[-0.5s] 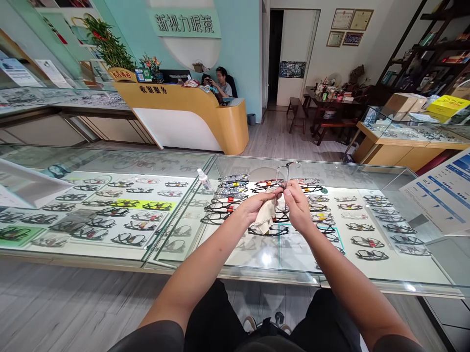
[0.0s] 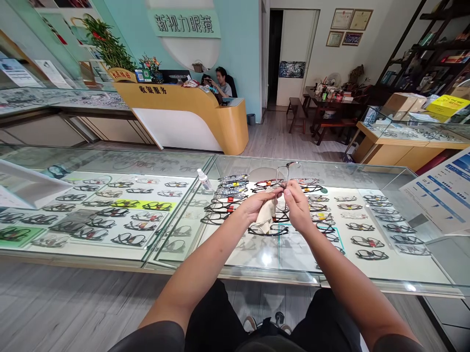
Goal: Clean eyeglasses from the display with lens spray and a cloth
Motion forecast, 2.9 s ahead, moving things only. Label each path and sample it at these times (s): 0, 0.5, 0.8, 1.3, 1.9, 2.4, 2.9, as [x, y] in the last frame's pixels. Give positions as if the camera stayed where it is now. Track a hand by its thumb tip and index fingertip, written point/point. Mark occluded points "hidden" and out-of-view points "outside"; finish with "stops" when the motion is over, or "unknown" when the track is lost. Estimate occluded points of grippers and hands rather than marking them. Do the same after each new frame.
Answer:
thin-framed eyeglasses: [283, 185] [280, 185] [281, 185] [291, 180] [287, 183] [287, 188] [287, 197]
beige cleaning cloth: [265, 214] [263, 214] [263, 214] [267, 201] [268, 198] [265, 192] [263, 191]
left hand: [278, 195]/[281, 189] [277, 195]/[280, 190] [277, 196]/[279, 191] [281, 189]/[278, 193] [284, 197]/[283, 196] [281, 193]/[275, 185] [285, 203]/[277, 177]
right hand: [286, 191]/[275, 198] [284, 191]/[278, 202] [284, 192]/[279, 203] [296, 180]/[286, 187] [293, 181]/[285, 190] [293, 184]/[287, 199] [293, 189]/[289, 205]

